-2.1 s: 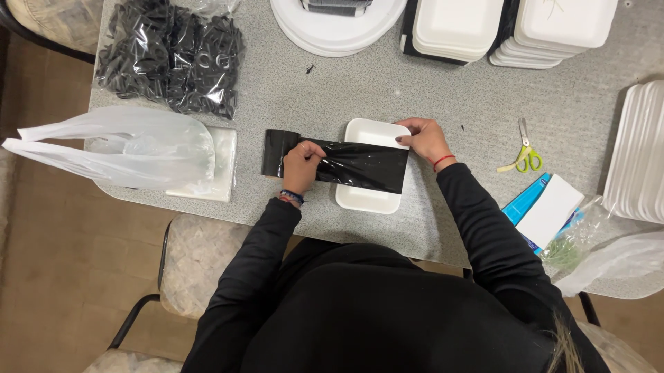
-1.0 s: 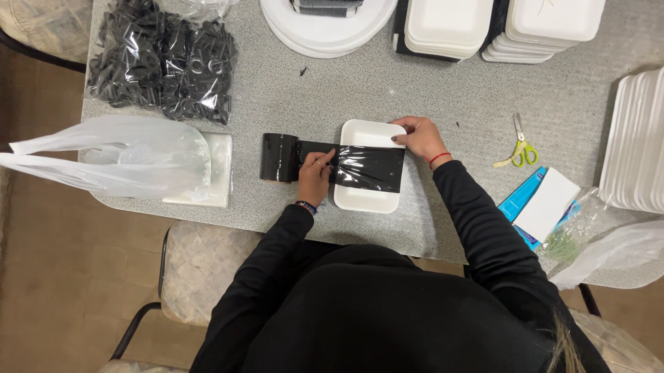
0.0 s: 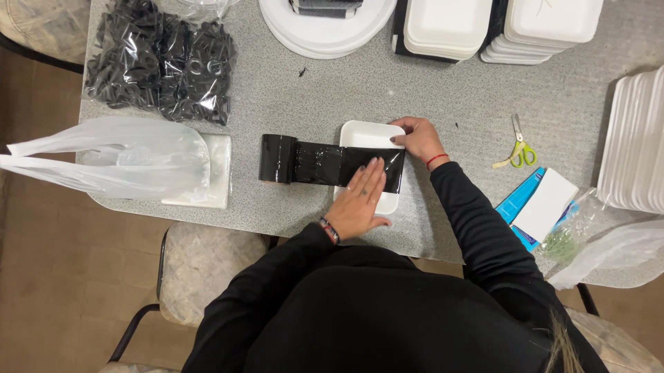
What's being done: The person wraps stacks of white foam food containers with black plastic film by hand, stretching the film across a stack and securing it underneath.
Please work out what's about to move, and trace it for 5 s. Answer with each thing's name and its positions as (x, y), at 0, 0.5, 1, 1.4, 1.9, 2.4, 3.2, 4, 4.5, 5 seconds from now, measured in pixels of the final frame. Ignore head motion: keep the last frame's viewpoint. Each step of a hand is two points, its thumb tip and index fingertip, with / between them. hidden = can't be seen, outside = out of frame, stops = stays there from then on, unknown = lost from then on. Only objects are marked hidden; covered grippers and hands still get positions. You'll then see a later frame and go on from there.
roll of black plastic film: (278, 159) (278, 159) (278, 159) (278, 159) (278, 159) (281, 152) (274, 150) (291, 156) (324, 158) (355, 161)
left hand: (391, 223)/(379, 171) (372, 186)/(347, 150) (339, 172)/(332, 143) (338, 167)/(333, 145) (337, 166)/(335, 164) (301, 159)/(256, 130) (286, 150)/(272, 140) (296, 157)/(290, 145) (324, 158)/(323, 145) (363, 162)/(354, 148)
right hand: (393, 140)/(390, 128) (392, 140)/(389, 129) (394, 139)/(399, 119) (351, 195)/(353, 166) (350, 197)/(352, 168) (348, 196)/(351, 167) (327, 192)/(343, 173) (340, 186)/(351, 155) (360, 196)/(365, 168) (364, 196)/(370, 168)

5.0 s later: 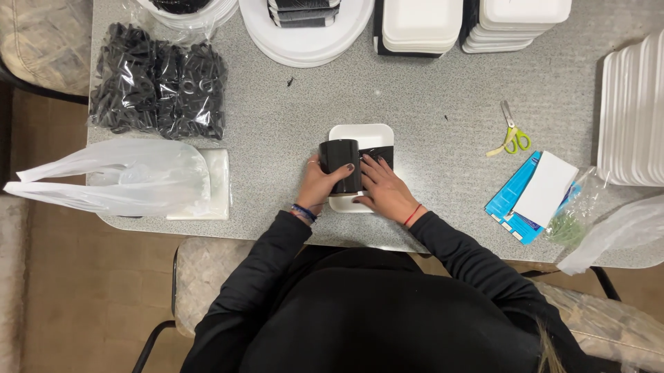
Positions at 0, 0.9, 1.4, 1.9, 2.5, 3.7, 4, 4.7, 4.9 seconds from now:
stack of white foam trays: (361, 168) (359, 168) (355, 167) (352, 158) (346, 155) (354, 163) (346, 160) (337, 159) (322, 161)
roll of black plastic film: (340, 167) (355, 165) (365, 159) (374, 146) (403, 117) (385, 149) (387, 135) (398, 133) (391, 134)
left hand: (350, 167)/(341, 155) (329, 168)/(325, 163) (337, 159)/(337, 168) (340, 154)/(333, 152) (325, 158)/(321, 156) (321, 168)/(325, 157) (311, 161)/(324, 158) (317, 169)/(330, 168) (322, 166)/(344, 162)
right hand: (355, 200)/(359, 173) (367, 186)/(379, 154) (378, 175)/(384, 149) (385, 157)/(392, 134) (412, 120)/(421, 104) (378, 144)/(391, 125) (389, 144)/(400, 122) (403, 139)/(409, 117) (398, 141)/(407, 114)

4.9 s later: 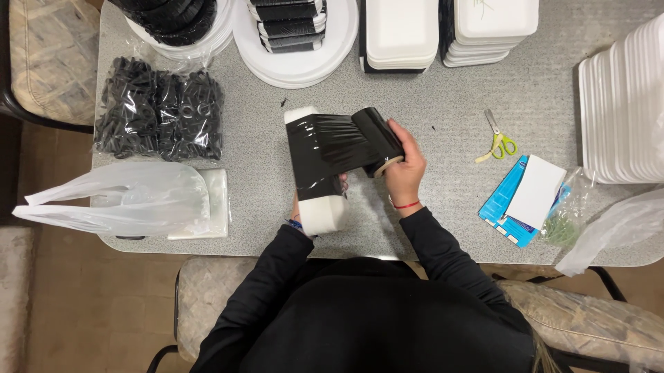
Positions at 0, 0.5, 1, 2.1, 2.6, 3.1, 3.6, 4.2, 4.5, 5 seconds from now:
stack of white foam trays: (315, 170) (324, 166) (315, 183) (455, 141) (504, 108) (485, 121) (482, 128) (428, 92) (355, 118) (362, 141)
roll of black plastic film: (378, 140) (372, 151) (373, 160) (376, 172) (378, 202) (382, 214) (397, 224) (383, 245) (380, 256) (413, 264)
left hand: (316, 175)/(337, 171) (316, 171)/(339, 170) (319, 172)/(330, 167) (368, 191)/(376, 167) (376, 164)/(365, 135) (484, 97)/(506, 84) (475, 110)/(504, 88) (410, 100)/(437, 69) (352, 121)/(366, 91) (374, 166)/(377, 125)
right hand: (385, 147)/(392, 122) (377, 156)/(380, 132) (382, 170)/(371, 149) (394, 194)/(390, 188) (396, 214)/(390, 192) (401, 231)/(396, 208) (416, 246)/(412, 218) (404, 257)/(397, 238) (396, 250)/(384, 235) (421, 251)/(411, 238)

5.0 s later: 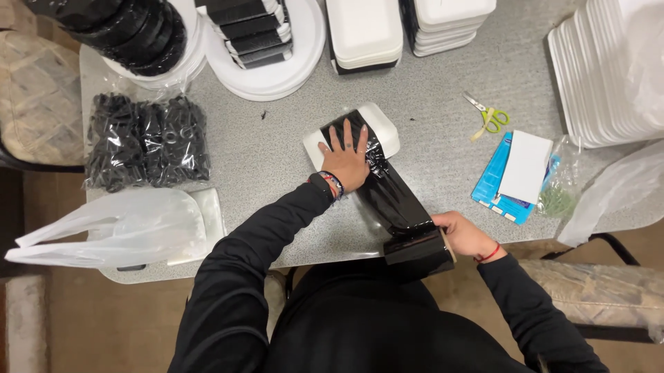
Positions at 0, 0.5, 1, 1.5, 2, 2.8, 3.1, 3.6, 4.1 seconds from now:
stack of white foam trays: (351, 143) (363, 157) (359, 150) (353, 134) (356, 142) (362, 169) (367, 171) (367, 178) (349, 177)
roll of black plastic film: (419, 254) (434, 260) (444, 262) (439, 258) (414, 245) (387, 235) (396, 232) (402, 234) (402, 231)
left hand: (366, 165)/(362, 126) (366, 170)/(354, 114) (358, 160)/(346, 118) (343, 153)/(333, 102) (354, 164)/(348, 118) (357, 202)/(372, 174) (366, 187)/(370, 176) (369, 178)/(371, 137) (352, 167)/(356, 148)
right hand: (425, 240)/(414, 229) (438, 244)/(428, 235) (445, 245)/(433, 234) (437, 238)/(421, 223) (413, 226)/(398, 207) (403, 224)/(388, 212) (407, 225)/(393, 204) (410, 227)/(396, 204) (404, 219)/(392, 197)

